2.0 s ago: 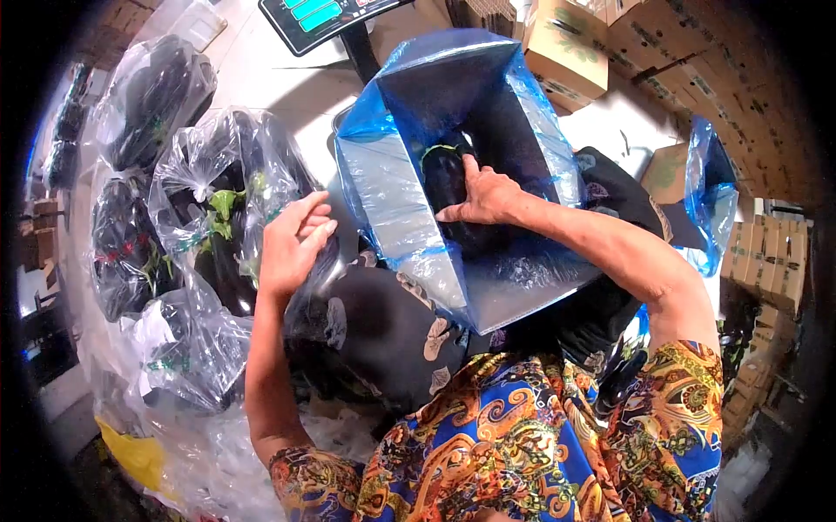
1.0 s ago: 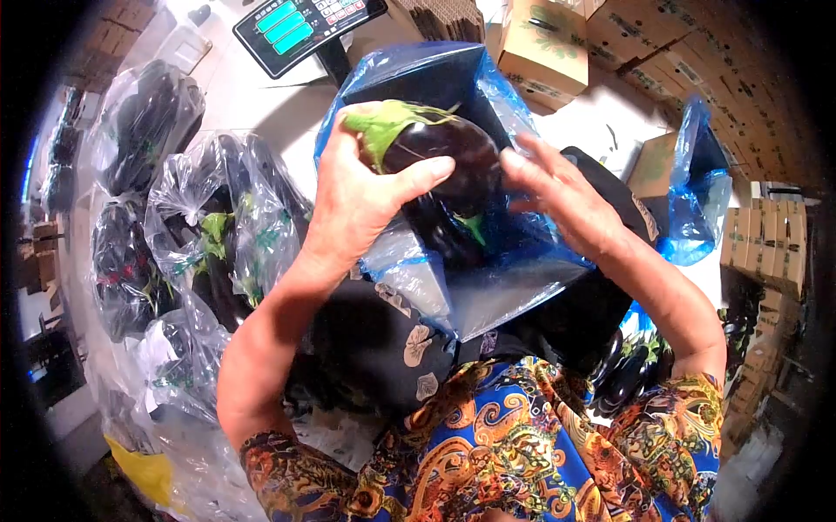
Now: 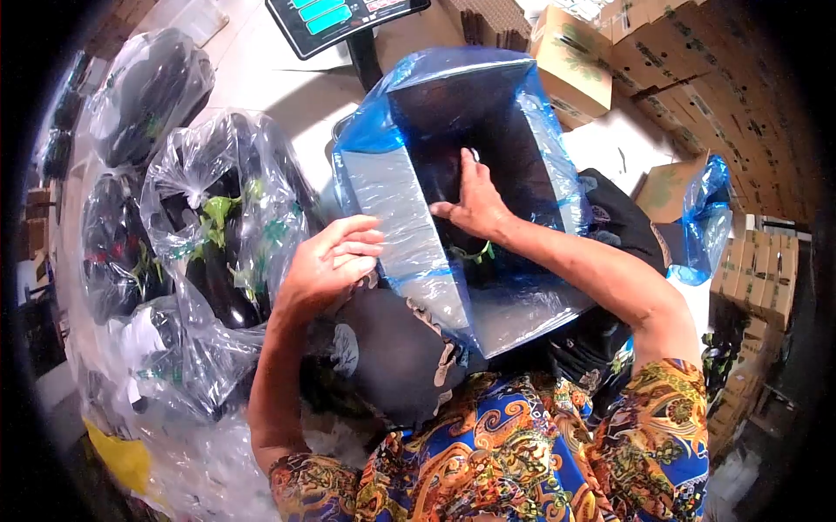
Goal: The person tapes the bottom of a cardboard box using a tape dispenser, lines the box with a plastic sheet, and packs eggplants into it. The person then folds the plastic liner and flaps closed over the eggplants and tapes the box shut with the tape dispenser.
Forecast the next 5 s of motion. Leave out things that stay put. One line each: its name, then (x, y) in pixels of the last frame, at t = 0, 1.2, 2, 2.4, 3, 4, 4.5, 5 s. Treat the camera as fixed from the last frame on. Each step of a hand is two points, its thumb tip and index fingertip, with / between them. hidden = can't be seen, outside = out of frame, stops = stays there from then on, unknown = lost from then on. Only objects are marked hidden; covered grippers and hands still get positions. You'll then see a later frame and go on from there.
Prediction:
plump purple eggplant: (465, 209) (463, 193) (455, 178) (451, 171) (447, 174) (450, 194) stops
slender dark eggplant: hidden (195, 199) (433, 229) (530, 197) (500, 212) stops
left hand: (368, 264)/(372, 224) (225, 185)/(214, 190) (396, 157)/(436, 225) (467, 242)/(466, 223) (455, 227)/(464, 220) (310, 212)/(316, 192) (232, 274)/(202, 263) (234, 273)/(202, 268)
right hand: (432, 211)/(471, 147) (462, 228)/(475, 166) (493, 230)/(459, 179) (518, 215)/(542, 179) (480, 217)/(513, 172) (521, 361)/(484, 327) outside outside

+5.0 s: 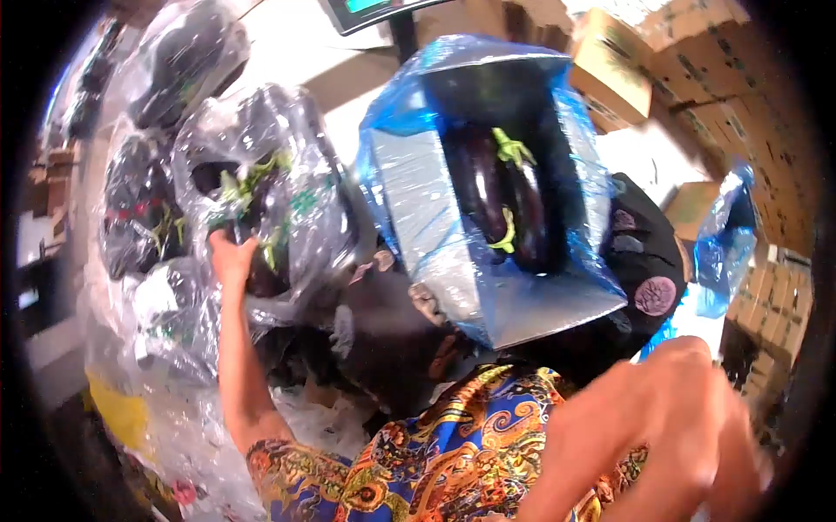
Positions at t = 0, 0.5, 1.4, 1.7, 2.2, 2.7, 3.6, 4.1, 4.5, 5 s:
long glossy dark eggplant: (232, 232) (412, 158) (530, 200) (539, 198) (534, 181) stops
left hand: (254, 240)/(223, 233) (386, 131)/(371, 78) (546, 174)/(507, 166) (546, 162)/(514, 160) (529, 154)/(514, 146) (287, 192)/(294, 186) (273, 197)/(248, 193) (237, 191)/(223, 189) (217, 179)/(193, 182) (225, 197)/(205, 170)
right hand: outside (594, 203)/(575, 184) (569, 235)/(581, 218) (571, 242)/(582, 224) (597, 218)/(599, 190) (573, 207)/(569, 181) (545, 216)/(534, 195) (530, 203)/(520, 187) (526, 206)/(517, 191) (508, 203)/(500, 186)

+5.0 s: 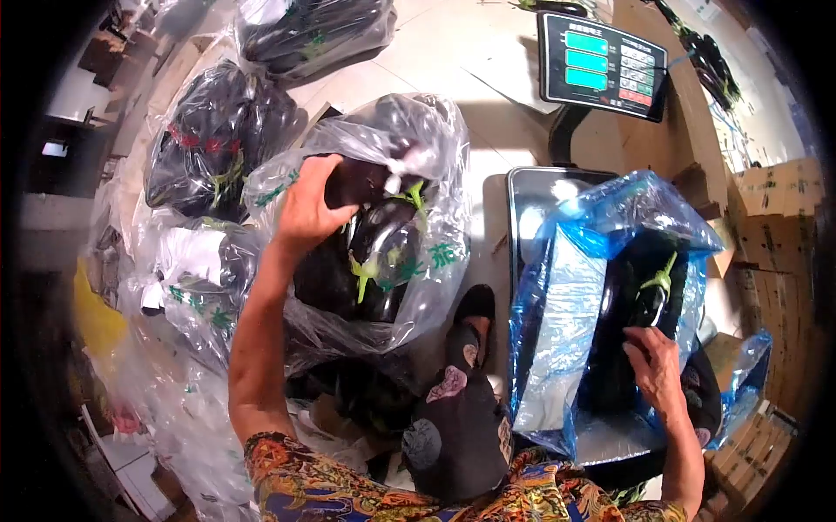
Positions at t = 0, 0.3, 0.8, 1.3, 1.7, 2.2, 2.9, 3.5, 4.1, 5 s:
long-stemmed curved eggplant: (353, 183) (377, 264) (675, 391) (643, 368) (690, 393) (719, 451) (681, 470) (612, 498) (591, 503) hidden
clear plastic bag of eggplants: (372, 222) (372, 222) (372, 222) (372, 222) (372, 222) hidden hidden hidden hidden (391, 297)
left hand: (348, 204)/(339, 160) (342, 274)/(358, 233) (647, 349)/(713, 291) (651, 364)/(649, 311) (716, 398)/(713, 343) (740, 460)/(738, 432) (683, 489)/(700, 462) (657, 494)/(667, 482) (659, 495)/(669, 481) (325, 264)/(328, 256)
right hand: (631, 347)/(631, 330) (622, 377)/(624, 356) (648, 443)/(653, 365) (622, 427)/(634, 366) (671, 441)/(658, 406) (703, 500)/(703, 462) (653, 505)/(671, 473) (595, 500)/(604, 509) (584, 517)/(594, 521) (720, 413)/(725, 403)

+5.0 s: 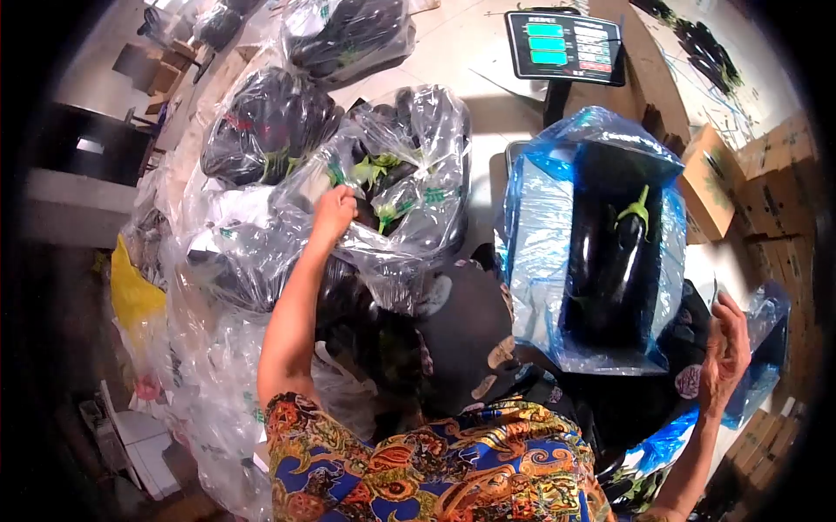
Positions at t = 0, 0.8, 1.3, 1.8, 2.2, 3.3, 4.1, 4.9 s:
thick purple eggplant: hidden (358, 188) (495, 157) (627, 239) (589, 265) (597, 226) (628, 233) (587, 286)
clear plastic bag of eggplants: (389, 189) (402, 163) stops
left hand: (351, 201)/(354, 198) (353, 166)/(339, 140) (479, 136)/(459, 73) (642, 206)/(642, 174) (618, 211)/(613, 208) (598, 278)/(616, 275) (639, 236)/(636, 176) (597, 262)/(611, 233)
right hand: (714, 320)/(716, 308) (599, 286)/(594, 266) (618, 294)/(621, 275) (630, 297)/(630, 279) (626, 304)/(619, 274) (632, 296)/(629, 280) (607, 324)/(604, 283) (630, 320)/(624, 297)

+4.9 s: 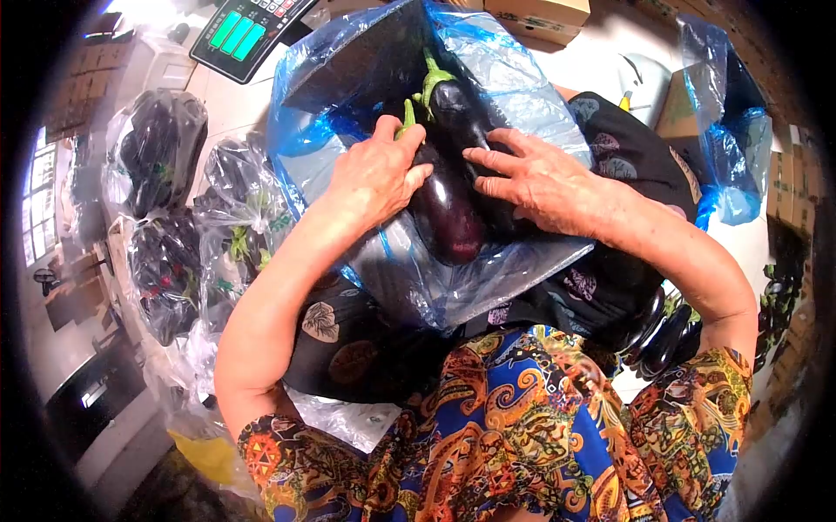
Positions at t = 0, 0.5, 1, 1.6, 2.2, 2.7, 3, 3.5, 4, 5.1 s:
thick purple eggplant: (441, 202) (436, 197) (433, 205) (433, 205) (433, 205) (433, 205) (433, 205) (434, 205) (209, 249) (228, 275)
clear plastic bag of eggplants: (242, 222) (242, 222) (242, 222) (242, 222) (242, 222) (242, 222) (242, 222) (242, 222) (242, 222) (229, 262)
left hand: (423, 177)/(415, 133) (407, 182)/(406, 123) (409, 172)/(406, 107) (385, 152)/(372, 98) (286, 127)/(246, 108) (311, 153)/(306, 136) (299, 149)/(296, 137) (245, 264)/(244, 255) (246, 273)/(193, 246) (240, 281)/(216, 272)
right hand: (518, 200)/(485, 185) (517, 205)/(467, 166) (498, 175)/(468, 132) (502, 159)/(475, 110) (540, 129)/(539, 69) (535, 114)/(552, 63) (480, 139)/(456, 107) (393, 200)/(394, 156) (179, 249)/(176, 207) (198, 192)/(165, 193)

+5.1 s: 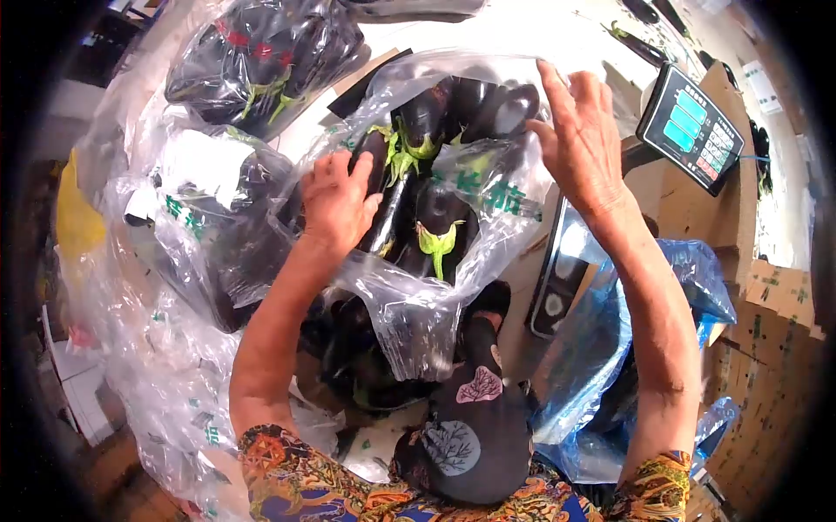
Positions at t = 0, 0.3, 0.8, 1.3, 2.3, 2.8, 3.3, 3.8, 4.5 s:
thick purple eggplant: (364, 170) (350, 197) (350, 197) hidden hidden hidden hidden hidden hidden
dark purple eggplant: (503, 117) (503, 117) (520, 160) (387, 138) (347, 160) (347, 160) (347, 160) hidden hidden
bulbous purple eggplant: hidden hidden (476, 111) (476, 111) (476, 111) (487, 129) (553, 111) (506, 188) (690, 479)
clear plastic bag of eggplants: (425, 189) (414, 187) (430, 177) (438, 175) (430, 186) (449, 178) (478, 172) (506, 217) (506, 217)
left hand: (373, 199)/(367, 155) (458, 164)/(448, 123) (484, 186)/(499, 150) (365, 162)/(363, 158) (540, 146)/(531, 115) (521, 116)/(502, 88) (523, 94)/(521, 82) (528, 255)/(468, 66) (679, 373)/(682, 319)
right hand: (543, 122)/(544, 64) (547, 124)/(535, 66) (568, 110)/(549, 62) (568, 118)/(544, 67) (555, 124)/(523, 77) (576, 119)/(552, 78) (580, 121)/(563, 87) (555, 266)/(538, 239) (664, 408)/(659, 368)

